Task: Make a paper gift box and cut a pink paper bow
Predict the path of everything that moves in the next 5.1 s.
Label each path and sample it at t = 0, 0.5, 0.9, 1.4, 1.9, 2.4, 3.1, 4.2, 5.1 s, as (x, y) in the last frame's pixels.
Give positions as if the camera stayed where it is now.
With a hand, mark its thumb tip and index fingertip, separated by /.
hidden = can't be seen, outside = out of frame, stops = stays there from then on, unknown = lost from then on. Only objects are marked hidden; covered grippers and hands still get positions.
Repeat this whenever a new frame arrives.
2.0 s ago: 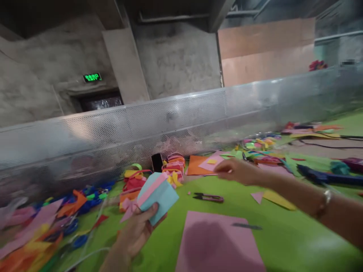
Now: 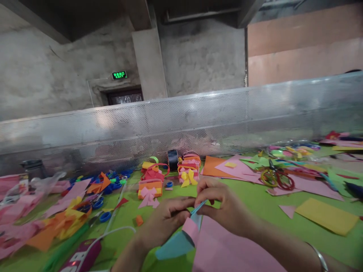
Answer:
light blue paper gift box with pink strips: (183, 236) (182, 229) (187, 232) (185, 236) (188, 243) (191, 230) (192, 220) (202, 238) (198, 244)
left hand: (193, 213)/(204, 200) (189, 202)/(198, 191) (192, 202)/(199, 187) (191, 202)/(200, 190) (193, 204)/(201, 191) (191, 200)/(199, 188) (191, 199)/(197, 189) (202, 213)/(213, 225) (201, 212)/(205, 234)
right hand: (194, 209)/(194, 211) (199, 198)/(197, 193) (202, 196)/(201, 202) (198, 197)/(201, 201) (198, 197)/(204, 203) (196, 196)/(203, 202) (195, 199)/(201, 204) (209, 206)/(207, 209) (213, 217)/(205, 216)

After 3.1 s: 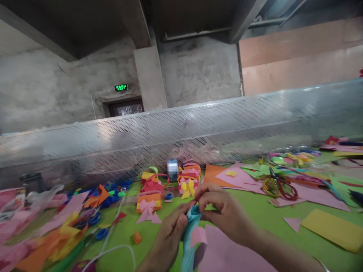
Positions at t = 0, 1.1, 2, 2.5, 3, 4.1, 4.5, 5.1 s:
light blue paper gift box with pink strips: (192, 238) (203, 258) (198, 265) (190, 262) (188, 257) (195, 253) stops
left hand: (190, 214)/(197, 203) (202, 230)/(215, 243) (201, 228)/(206, 253) (201, 222)/(207, 248) (198, 218)/(216, 246) (196, 219)/(206, 240) (198, 218)/(213, 238) (197, 217)/(207, 228)
right hand: (195, 214)/(201, 219) (209, 222)/(207, 225) (213, 234)/(206, 233) unknown

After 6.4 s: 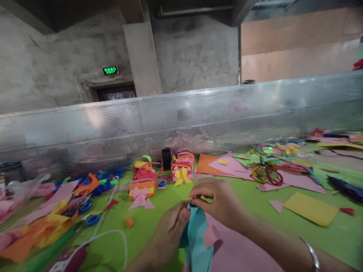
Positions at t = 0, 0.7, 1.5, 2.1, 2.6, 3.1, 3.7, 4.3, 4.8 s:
light blue paper gift box with pink strips: (197, 237) (184, 244) (181, 246) (188, 243) (187, 240) (182, 227) (183, 228) (174, 210) (176, 179)
left hand: (192, 208)/(200, 208) (192, 208)/(195, 211) (183, 221)/(186, 221) (185, 222)/(193, 224) (184, 220)/(193, 220) (185, 218)/(195, 217) (191, 217)/(195, 213) (113, 182)/(111, 176) (177, 197)/(177, 196)
right hand: (193, 199)/(191, 205) (195, 206)/(194, 214) (192, 211)/(191, 221) (196, 222)/(192, 224) (196, 227)/(192, 227) (193, 220)/(195, 225) (201, 213)/(202, 222) (197, 193)/(199, 197) (189, 196)/(194, 200)

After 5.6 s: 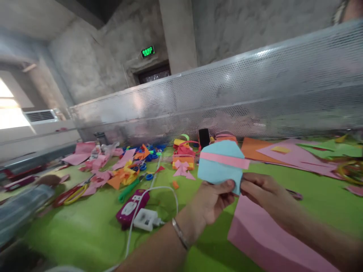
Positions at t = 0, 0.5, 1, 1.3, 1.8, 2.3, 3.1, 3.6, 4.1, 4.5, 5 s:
light blue paper gift box with pink strips: (222, 166) (224, 170) (217, 164) (216, 164) (230, 165) (222, 162) (225, 180) (227, 186) (220, 173) (226, 173) (228, 173)
left hand: (237, 181)/(230, 179) (239, 186)/(232, 185) (233, 181)/(227, 180) (230, 181)/(225, 179) (234, 190)/(231, 186) (216, 177)/(218, 170) (219, 182)/(216, 171) (224, 173)/(222, 176) (217, 166)/(214, 166) (231, 188)/(224, 177) (237, 188)/(229, 177)
right hand: (236, 186)/(245, 195) (241, 191)/(247, 197) (233, 180)/(244, 190) (229, 179)/(242, 192) (243, 180)/(226, 168) (236, 171)/(238, 171) (250, 153)/(231, 157) (231, 185)/(224, 172) (232, 173)/(235, 180) (237, 168)/(237, 172) (238, 164)/(244, 173)

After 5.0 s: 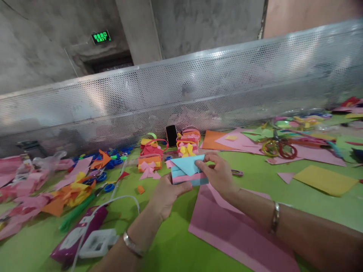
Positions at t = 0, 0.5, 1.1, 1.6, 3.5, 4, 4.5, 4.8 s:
light blue paper gift box with pink strips: (188, 170) (185, 167) (187, 167) (184, 164) (183, 205) (187, 214) (187, 214) (186, 218)
dark blue hot glue gun: (358, 156) (358, 156) (358, 156) (358, 156) (358, 156) (325, 173) (298, 188) (255, 197)
left hand: (195, 184)/(190, 174) (192, 178)/(187, 169) (192, 179)/(188, 174) (188, 179)/(183, 171) (183, 186)/(185, 189) (188, 193)/(191, 194) (189, 194)/(195, 192) (190, 197)/(199, 191)
right hand: (197, 160)/(202, 167) (194, 161)/(200, 166) (194, 162)/(200, 169) (200, 153)/(200, 154) unknown

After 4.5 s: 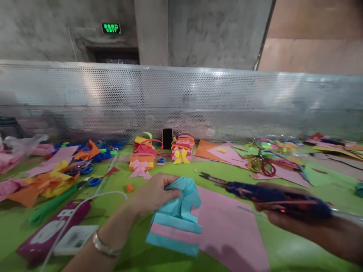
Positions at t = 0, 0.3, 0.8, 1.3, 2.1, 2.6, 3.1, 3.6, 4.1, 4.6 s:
light blue paper gift box with pink strips: (178, 216) (178, 219) (180, 212) (182, 211) (187, 218) (185, 229) (181, 212) (193, 209) (193, 218) (194, 228)
dark blue hot glue gun: (278, 200) (242, 205) (236, 214) (253, 186) (212, 177) (206, 184) (230, 170) (231, 199) (215, 206) hidden
left hand: (182, 196)/(188, 196) (184, 199)/(193, 194) (186, 200)/(196, 198) (186, 196)/(192, 195) (185, 198)/(189, 200) (197, 202)/(188, 207) (178, 177)/(181, 186) (181, 190)/(182, 179) unknown
right hand: (261, 210)/(253, 194) (233, 216)/(238, 211) (231, 206)/(236, 214) (231, 203)/(232, 196) (199, 202)/(202, 194) (197, 208)/(204, 203) (220, 187)/(222, 188) (216, 208)/(219, 204) (213, 217)/(214, 222) unknown

